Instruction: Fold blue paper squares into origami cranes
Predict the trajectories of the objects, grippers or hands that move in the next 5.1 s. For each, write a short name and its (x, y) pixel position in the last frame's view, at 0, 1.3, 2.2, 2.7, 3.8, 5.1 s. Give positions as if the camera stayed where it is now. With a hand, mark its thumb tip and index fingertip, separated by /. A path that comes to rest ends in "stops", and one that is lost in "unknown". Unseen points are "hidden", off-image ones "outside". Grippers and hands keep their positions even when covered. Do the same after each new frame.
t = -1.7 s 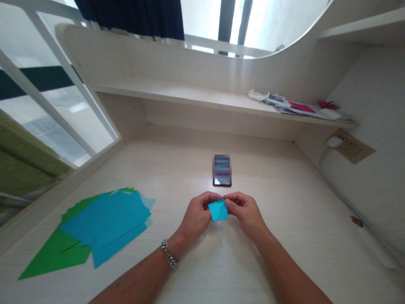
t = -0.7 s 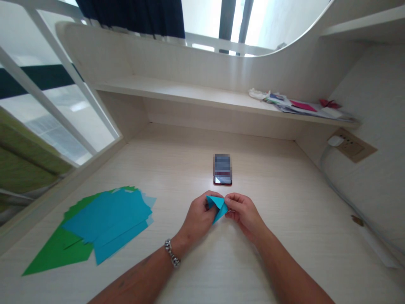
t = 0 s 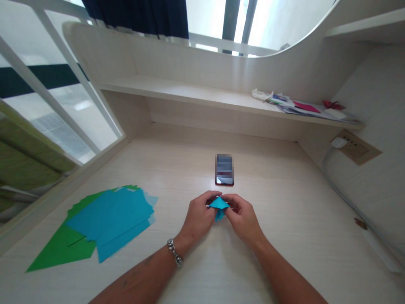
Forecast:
folded blue origami paper: (219, 206) (221, 204) (221, 203) (221, 204) (221, 217) (229, 206)
left hand: (217, 207)/(223, 195) (225, 206)/(226, 193) (229, 209)/(229, 195) (231, 213)/(227, 193) (225, 204)/(224, 205) (225, 199)/(229, 197)
right hand: (223, 208)/(220, 199) (225, 200)/(223, 197) (227, 202)/(225, 198) (229, 203)/(225, 199) (222, 208)/(221, 211) (228, 201)/(225, 199)

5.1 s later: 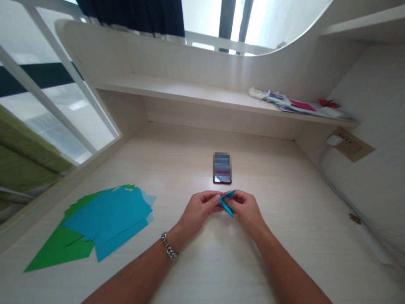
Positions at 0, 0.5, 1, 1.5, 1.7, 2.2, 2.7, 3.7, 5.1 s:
folded blue origami paper: (227, 203) (227, 203) (224, 204) (223, 207) (222, 207) (224, 214) (225, 214) (224, 204) (228, 199)
left hand: (222, 196)/(227, 195) (225, 202)/(227, 197) (225, 200)/(226, 196) (224, 201)/(224, 200) (224, 201)/(223, 202) (228, 205)/(226, 208) (229, 207)/(227, 211) (226, 200)/(227, 200) (228, 211)/(226, 199)

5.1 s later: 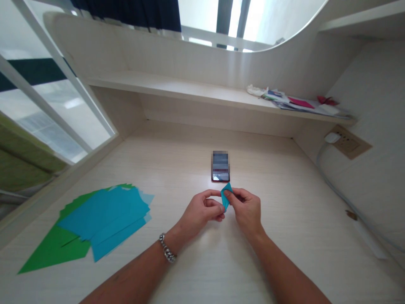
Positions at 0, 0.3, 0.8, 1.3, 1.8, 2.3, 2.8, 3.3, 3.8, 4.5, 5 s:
folded blue origami paper: (226, 197) (226, 197) (226, 197) (223, 203) (220, 203) (220, 205) (221, 195) (224, 201) (222, 208) (223, 196) (222, 196)
left hand: (226, 209)/(224, 197) (227, 208)/(226, 209) (229, 216)/(226, 222) (222, 200)/(221, 197) (218, 200)/(218, 197) (221, 201)/(218, 196) (226, 202)/(223, 204) (223, 203)/(224, 207) (220, 203)/(221, 209) (217, 196)/(219, 199) (219, 198)/(218, 203)
right hand: (227, 192)/(226, 190) (227, 193)/(226, 190) (227, 193)/(226, 192) (222, 198)/(221, 196) (225, 201)/(223, 196) (223, 201)/(223, 198) (224, 196)/(229, 194) (223, 196)/(223, 198) (222, 200)/(222, 204) (220, 201)/(221, 201) (220, 200)/(222, 205)

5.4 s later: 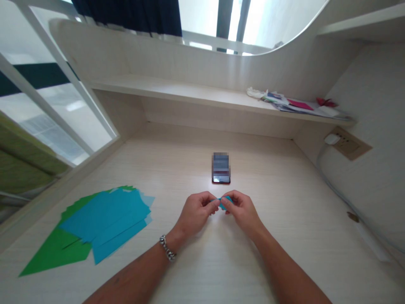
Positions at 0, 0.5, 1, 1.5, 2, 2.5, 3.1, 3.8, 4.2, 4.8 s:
folded blue origami paper: (225, 203) (223, 201) (221, 201) (219, 197) (217, 194) (218, 194) (220, 198) (220, 203) (220, 206) (222, 208)
left hand: (220, 201)/(220, 208) (219, 199)/(220, 202) (218, 198)/(218, 195) (219, 197)/(214, 195) (221, 199)/(218, 196) (220, 199)/(218, 195) (220, 200)/(220, 196) (220, 198)/(220, 196) (220, 199)/(221, 196) (221, 201)/(222, 190)

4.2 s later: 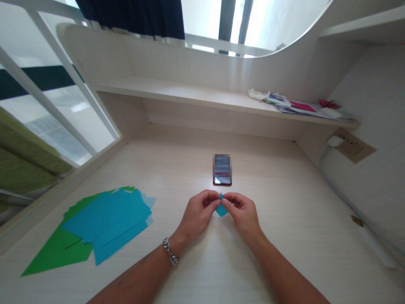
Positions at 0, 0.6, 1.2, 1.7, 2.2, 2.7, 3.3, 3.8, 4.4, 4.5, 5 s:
folded blue origami paper: (221, 208) (223, 210) (225, 214) (220, 205) (217, 209) (221, 200) (218, 205) (222, 197) stops
right hand: (223, 201)/(222, 198) (224, 201)/(226, 198) (225, 200)/(231, 201) (221, 203)/(222, 205) (217, 209)/(218, 210) (218, 206)/(219, 211) (221, 204)/(223, 211) (225, 200)/(225, 191) (226, 200)/(224, 189) (226, 200)/(224, 189) (224, 201)/(226, 199)

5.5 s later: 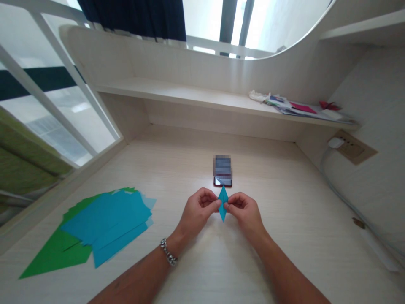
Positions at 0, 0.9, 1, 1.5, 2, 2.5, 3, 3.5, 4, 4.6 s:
right hand: (224, 205)/(228, 203) (227, 200)/(230, 196) (227, 200)/(229, 197) (225, 200)/(225, 197) (226, 200)/(228, 196) (227, 201)/(228, 197) (229, 199)/(227, 201) (224, 205)/(230, 199) (224, 203)/(229, 194) (219, 212)/(223, 201)

